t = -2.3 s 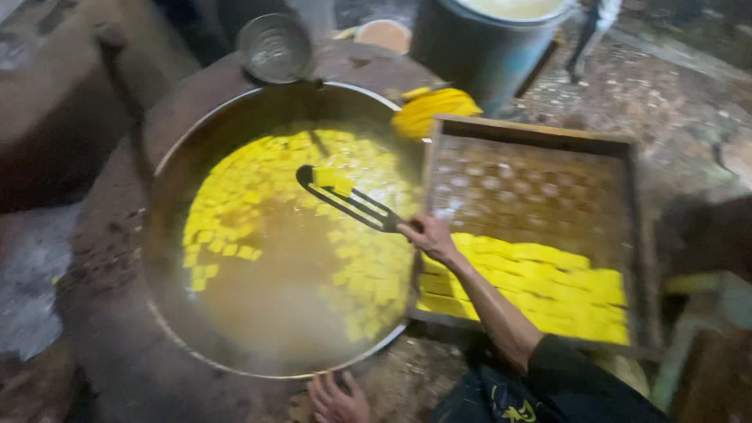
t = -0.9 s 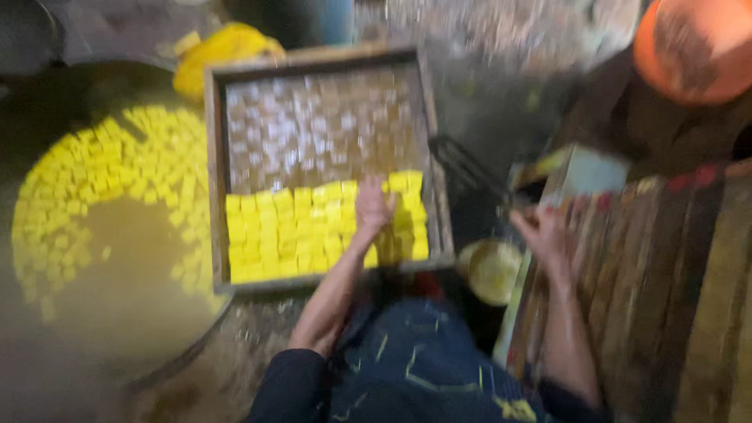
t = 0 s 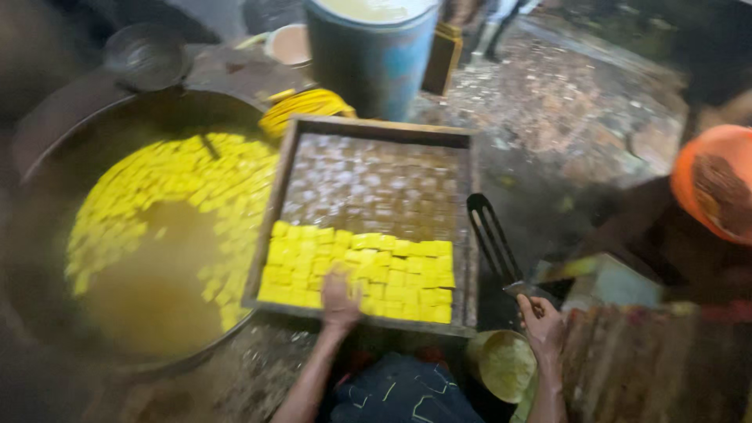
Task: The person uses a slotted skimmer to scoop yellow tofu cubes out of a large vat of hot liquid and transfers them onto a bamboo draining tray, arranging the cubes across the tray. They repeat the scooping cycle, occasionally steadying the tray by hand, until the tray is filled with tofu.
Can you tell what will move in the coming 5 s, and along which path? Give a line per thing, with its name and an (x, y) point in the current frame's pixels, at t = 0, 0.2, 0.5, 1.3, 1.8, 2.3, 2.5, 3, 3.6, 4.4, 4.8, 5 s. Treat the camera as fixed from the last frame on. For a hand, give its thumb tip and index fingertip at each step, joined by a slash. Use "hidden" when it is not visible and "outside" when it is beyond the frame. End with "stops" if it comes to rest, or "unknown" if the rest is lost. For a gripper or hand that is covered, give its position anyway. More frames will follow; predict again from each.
black slotted skimmer: (497, 249) (465, 232) (367, 227) (212, 262) (265, 252) (270, 225) (260, 210) (206, 239) (176, 236) (147, 192) (235, 189) (307, 205)
left hand: (361, 283)/(350, 269) (268, 305)/(248, 303) (226, 338)/(207, 339) (216, 364)/(203, 362) (219, 365)/(208, 363) (218, 372)/(209, 369) (220, 373)/(211, 370) (211, 366)/(203, 365) (217, 367)/(211, 366) (204, 366)/(196, 364) (200, 346)/(190, 344) (230, 335)/(221, 330)
right hand: (521, 298)/(523, 302) (499, 279)/(504, 281) (410, 263)/(412, 268) (231, 280)/(231, 293) (269, 266)/(265, 286) (263, 235)/(271, 249) (258, 220)/(268, 232) (221, 259)/(233, 271) (195, 260)/(209, 268) (179, 218)/(188, 223) (278, 214)/(283, 209) (350, 228)/(357, 222)

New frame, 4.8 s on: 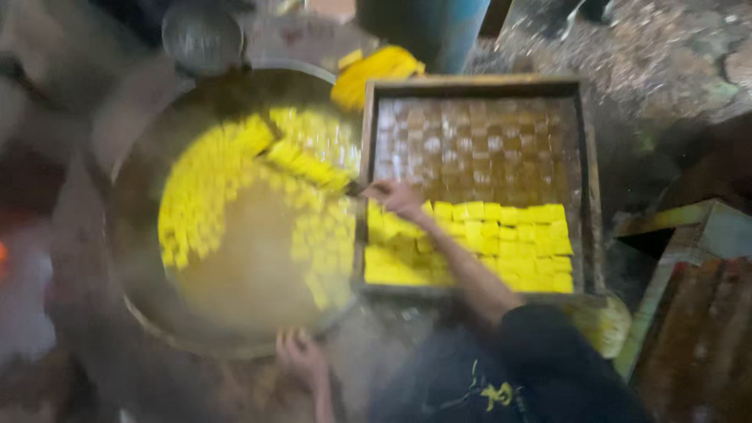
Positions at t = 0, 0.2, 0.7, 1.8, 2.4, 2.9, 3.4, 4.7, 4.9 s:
black slotted skimmer: (317, 173) (390, 182) (415, 186) (542, 211) (479, 202) (604, 197) (594, 197) (353, 198) (268, 255)
wood-framed bamboo draining tray: (477, 188) (477, 188) (477, 188) (477, 188) (477, 188) (463, 190) (465, 169) (465, 162) (465, 162)
left hand: (303, 331)/(292, 329) (331, 319)/(321, 315) (350, 338)/(339, 335) (382, 173)/(380, 171) (379, 183)/(378, 177) (340, 267)/(336, 272) (337, 214)/(330, 226) (242, 359)/(229, 367) (269, 351)/(248, 355)
right hand: (364, 195)/(366, 189) (441, 203)/(444, 195) (459, 202)/(466, 191) (586, 265)/(596, 257) (523, 235)/(532, 227) (602, 255)/(617, 257) (577, 248)/(586, 253) (405, 246)/(409, 245) (318, 272)/(328, 274)

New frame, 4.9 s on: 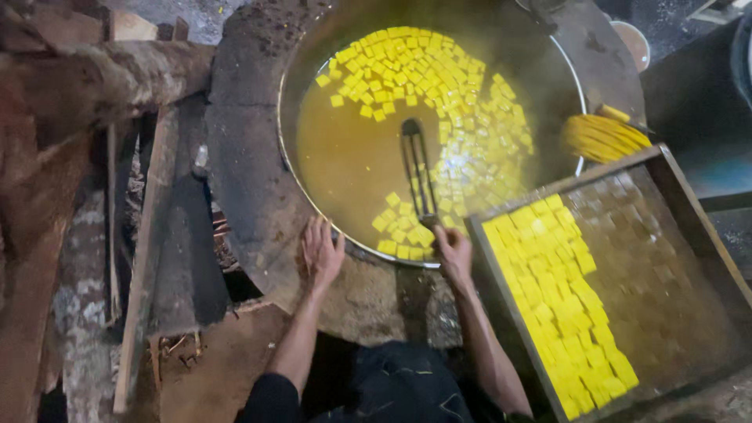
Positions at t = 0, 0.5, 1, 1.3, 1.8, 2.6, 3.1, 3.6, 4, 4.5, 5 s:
black slotted skimmer: (418, 176) (373, 153) (365, 104) (345, 112) (541, 237) (632, 324) (629, 341) (596, 241) (439, 186) (455, 166) (507, 116)
left hand: (343, 233)/(328, 218) (350, 244)/(334, 229) (352, 248)/(338, 234) (350, 250)/(337, 237) (344, 237)/(333, 225) (411, 294)/(406, 283) (442, 302)/(440, 292) (396, 258)/(388, 248) (368, 253)/(358, 241) (370, 267)/(363, 256) (368, 261)/(359, 249)
right hand: (437, 229)/(435, 236) (378, 169)/(379, 180) (375, 118)/(385, 118) (372, 152)/(370, 161) (556, 294)/(556, 294) (633, 378)/(648, 386) (632, 401)/(646, 408) (578, 315)/(571, 315) (440, 215)/(433, 228) (445, 180)/(438, 199) (495, 169)/(487, 175)

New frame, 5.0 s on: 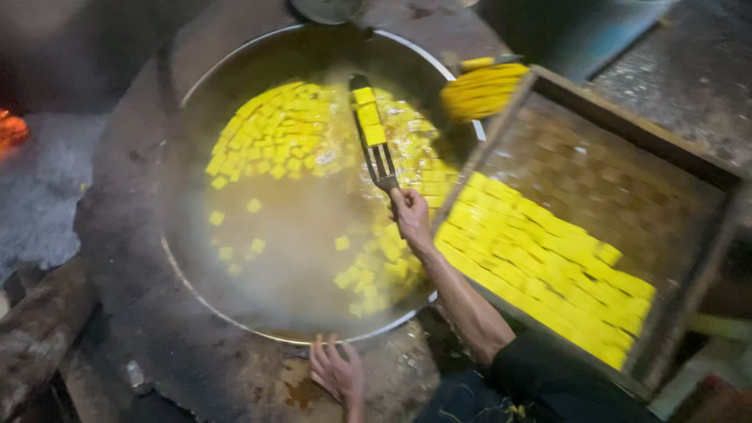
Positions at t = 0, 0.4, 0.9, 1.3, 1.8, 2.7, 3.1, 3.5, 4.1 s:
black slotted skimmer: (374, 137) (568, 222) (684, 271) (729, 293) (739, 382) (365, 219) (321, 235) (301, 191) (251, 192)
left hand: (347, 343)/(332, 337) (340, 336)/(328, 333) (434, 294)/(426, 284) (624, 278)/(623, 255) (658, 284)/(645, 254) (316, 352)/(288, 353) (318, 346)/(293, 345) (325, 350)/(300, 347) (320, 347)/(299, 347)
right hand: (396, 190)/(395, 196) (620, 282)/(619, 278) (730, 325)/(751, 324) (750, 368)/(748, 370) outside (420, 269)/(420, 274) (345, 251)/(355, 257) (308, 197)/(323, 195) (272, 201)/(286, 211)

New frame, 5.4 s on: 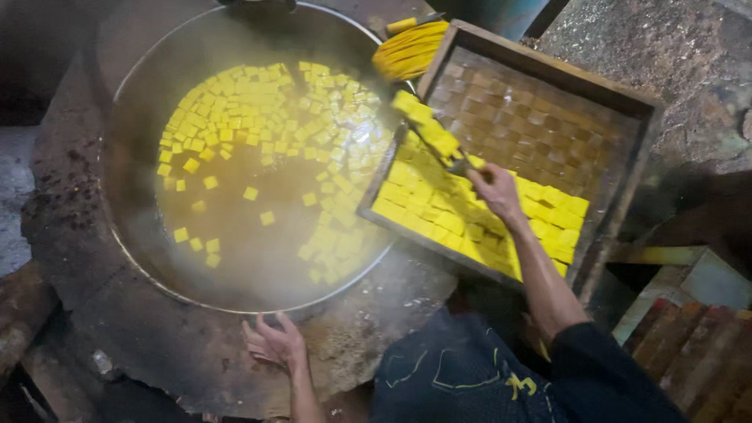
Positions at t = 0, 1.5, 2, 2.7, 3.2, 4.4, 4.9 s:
black slotted skimmer: (435, 136) (406, 153) (279, 255) (201, 253) (259, 181) (482, 166) (534, 155)
left hand: (280, 313)/(259, 314) (311, 325)/(294, 325) (282, 316)/(261, 316) (295, 319)/(277, 320) (292, 319)/(275, 319) (308, 312)/(290, 307) (369, 287)/(351, 283)
right hand: (469, 173)/(472, 178) (446, 202)/(448, 205) (305, 256)/(323, 252) (206, 261)/(220, 252) (288, 198)/(292, 193) (524, 201)/(529, 199) (561, 198)/(573, 192)

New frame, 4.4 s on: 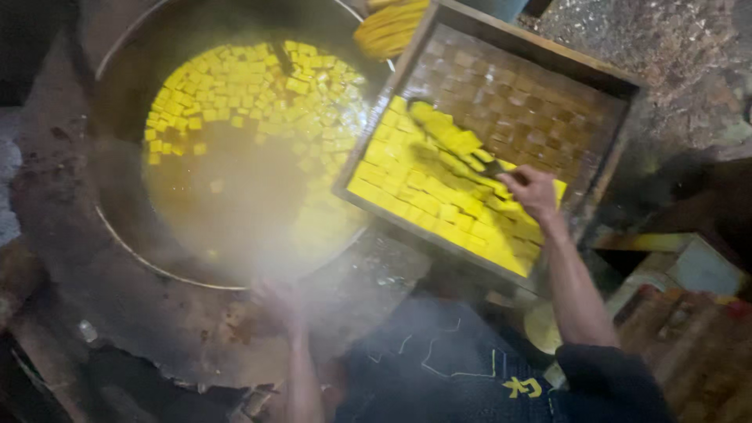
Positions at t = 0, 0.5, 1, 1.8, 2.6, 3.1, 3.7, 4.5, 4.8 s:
black slotted skimmer: (458, 141) (513, 131) (485, 134) (543, 160) (301, 183) (317, 150) (265, 144) (165, 103) (298, 111)
left hand: (285, 286)/(268, 280) (343, 261)/(326, 257) (338, 272)/(319, 269) (360, 219)/(345, 204) (267, 292)/(241, 293) (275, 296)/(250, 296) (272, 295)/(247, 294) stops
right hand: (499, 177)/(505, 176) (539, 175)/(551, 169) (519, 173)/(527, 165) (565, 218)/(576, 213) (312, 198)/(315, 214) (313, 158)/(332, 163) (288, 170)/(298, 180) (213, 135)/(221, 145) (349, 149)/(353, 152)

